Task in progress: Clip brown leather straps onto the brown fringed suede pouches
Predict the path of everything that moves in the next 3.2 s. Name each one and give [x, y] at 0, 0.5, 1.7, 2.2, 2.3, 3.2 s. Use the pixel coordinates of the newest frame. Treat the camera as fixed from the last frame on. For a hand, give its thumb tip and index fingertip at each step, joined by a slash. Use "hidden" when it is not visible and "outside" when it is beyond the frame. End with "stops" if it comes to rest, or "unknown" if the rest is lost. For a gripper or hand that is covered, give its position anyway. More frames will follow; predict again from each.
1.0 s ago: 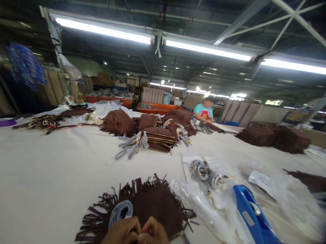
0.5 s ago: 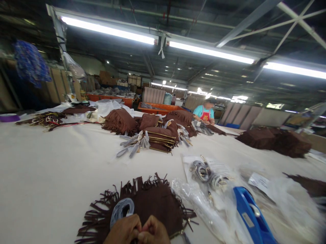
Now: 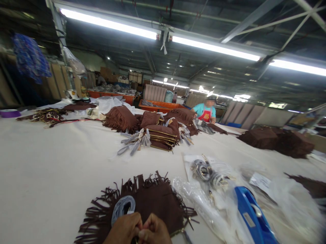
brown fringed suede pouch: [145, 207] [145, 207] [145, 207] [145, 207] [145, 207] [142, 219]
coiled strap in clear plastic wrap: [123, 209] [124, 212] outside outside outside hidden
left hand: [136, 231]/[139, 234] [137, 230]/[140, 233] [100, 242]/[98, 239] outside outside outside/[135, 240]
right hand: [139, 232]/[145, 228] [139, 232]/[145, 228] outside/[149, 239] outside outside [166, 234]/[168, 216]

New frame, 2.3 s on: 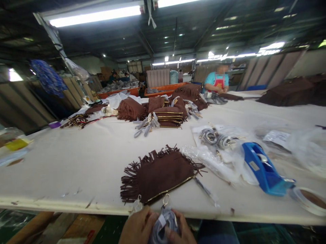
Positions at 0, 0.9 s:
left hand: [156, 211]/[154, 218] [152, 182]/[156, 181]
right hand: [169, 225]/[171, 208] [177, 176]/[178, 168]

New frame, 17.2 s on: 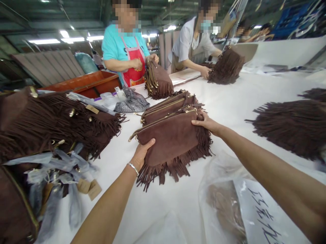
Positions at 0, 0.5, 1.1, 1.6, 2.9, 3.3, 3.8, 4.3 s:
stack of brown fringed pouches: [172, 139] [159, 192] [161, 194] [173, 203] hidden hidden hidden hidden
left hand: [154, 140]/[153, 137] [132, 190]/[135, 184] [129, 195]/[132, 183] [138, 188]/[138, 177] unknown
right hand: [191, 122]/[193, 112] [199, 167]/[191, 150] [154, 148]/[165, 141] [174, 175]/[160, 149] unknown

